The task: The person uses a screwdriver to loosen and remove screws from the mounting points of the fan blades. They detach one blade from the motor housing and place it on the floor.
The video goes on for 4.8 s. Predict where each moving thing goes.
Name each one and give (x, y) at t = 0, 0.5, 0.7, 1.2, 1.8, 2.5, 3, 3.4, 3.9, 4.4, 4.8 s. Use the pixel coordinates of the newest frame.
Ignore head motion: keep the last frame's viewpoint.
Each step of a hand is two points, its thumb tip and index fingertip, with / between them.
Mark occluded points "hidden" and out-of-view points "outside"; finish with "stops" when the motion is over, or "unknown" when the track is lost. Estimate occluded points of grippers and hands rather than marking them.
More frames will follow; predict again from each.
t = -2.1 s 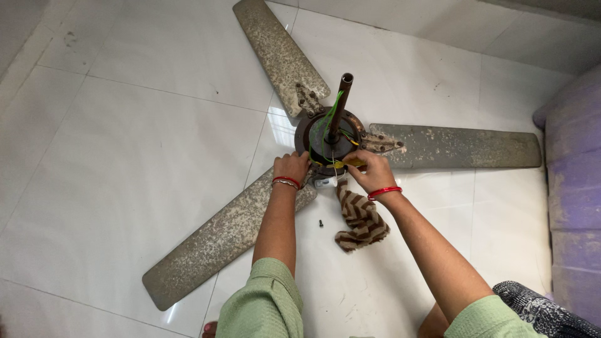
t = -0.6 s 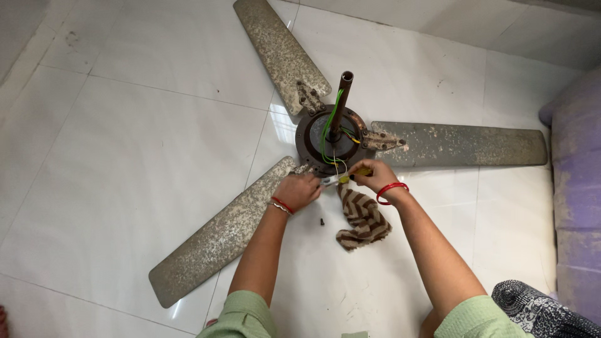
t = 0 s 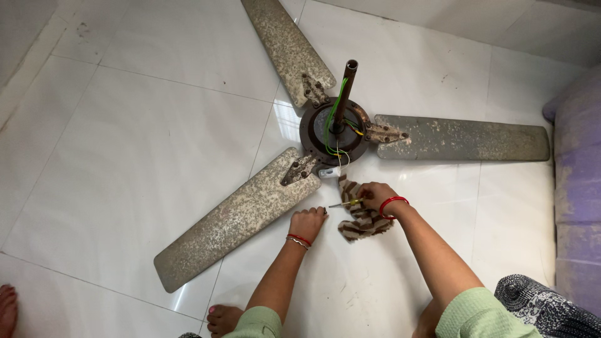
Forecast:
speckled grey fan blade: (237, 221) (237, 221) (236, 216) (232, 214) (234, 169) (218, 152) (222, 164) stops
yellow-handled screwdriver: (351, 202) (351, 201) (353, 215) stops
left hand: (327, 217)/(317, 215) (318, 203)/(312, 210) (297, 194)/(306, 199) (286, 196)/(291, 197) (250, 199)/(256, 202) (218, 197)/(214, 203) (240, 175)/(210, 172) (307, 141)/(297, 150) (315, 152)/(302, 162) (330, 164)/(316, 173) (324, 164)/(322, 167)
right hand: (366, 202)/(360, 196) (348, 190)/(343, 186) (338, 189)/(332, 184) (333, 193)/(330, 190) (316, 185)/(315, 175) (316, 190)/(315, 176) (346, 146)/(357, 128) (333, 137)/(346, 108) (339, 132)/(341, 116) (341, 133)/(339, 118) (345, 129)/(342, 110)

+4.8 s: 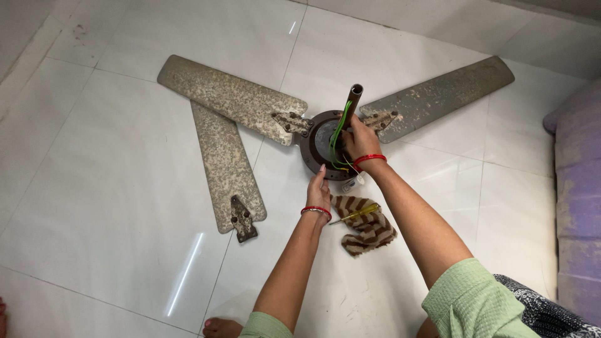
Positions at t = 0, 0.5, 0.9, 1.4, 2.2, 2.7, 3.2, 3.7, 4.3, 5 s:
ceiling fan with brown motor and downrod: (335, 145) (341, 153) (360, 170) (366, 174) (371, 179) (376, 180) (376, 190) (379, 189) (378, 195) (378, 195)
yellow-handled screwdriver: (358, 213) (358, 213) (358, 213) (358, 213) (354, 244) (367, 200) (361, 175) (353, 153) (353, 163) hidden
left hand: (324, 167)/(322, 170) (335, 168)/(329, 178) (360, 193)/(338, 201) (343, 190)/(332, 196) (276, 167)/(278, 171) (278, 178)/(280, 182) (283, 201)/(285, 206) (291, 203)/(294, 204) stops
right hand: (346, 133)/(343, 114) (355, 144)/(352, 134) (374, 161)/(374, 151) (390, 180)/(390, 167) (361, 237)/(358, 235) (361, 210)/(355, 196) (356, 197)/(355, 187) (356, 189)/(353, 181) (358, 185)/(360, 183) (360, 175)/(360, 170)

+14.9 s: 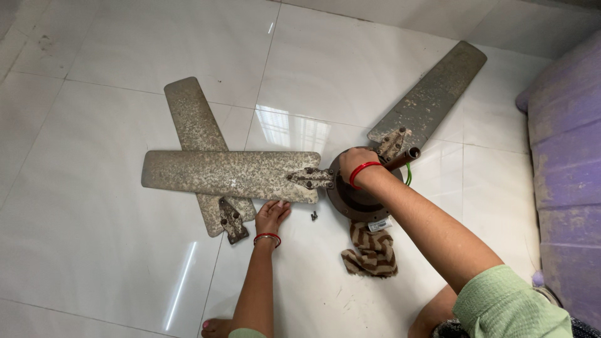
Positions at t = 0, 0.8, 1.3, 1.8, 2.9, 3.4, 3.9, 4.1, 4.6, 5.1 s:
right hand: (346, 168)/(349, 165) (344, 164)/(346, 164) (341, 165)/(339, 165) (342, 168)/(342, 170) (345, 166)/(348, 169) (343, 167)/(339, 169) (345, 168)/(348, 171) (344, 166)/(344, 167) (345, 166)/(337, 160) (347, 171)/(345, 171)

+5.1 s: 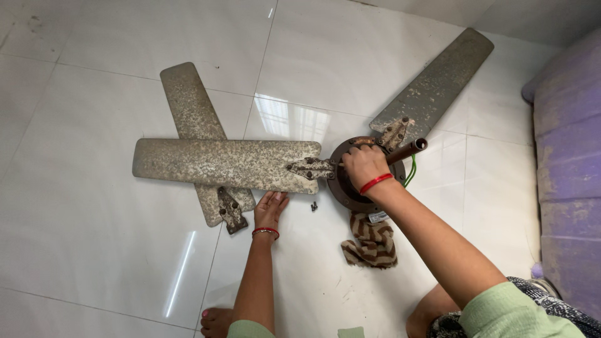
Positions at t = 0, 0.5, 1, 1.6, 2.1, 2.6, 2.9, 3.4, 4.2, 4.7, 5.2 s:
yellow-handled screwdriver: (341, 164) (332, 201) (347, 221) (347, 221) (347, 221) (347, 221) (347, 221) (342, 215) (335, 205) (338, 177) (346, 170)
small dark screw: hidden hidden hidden hidden hidden hidden (314, 195) (320, 216) stops
right hand: (349, 161)/(348, 160) (336, 209)/(340, 206) (327, 161)/(340, 162) (327, 159)/(337, 158) (336, 161)/(329, 153) (331, 162)/(331, 162) (317, 195)/(316, 194) (323, 220)/(322, 212) (337, 237)/(334, 217) (346, 181)/(346, 180) (352, 172)/(352, 167)

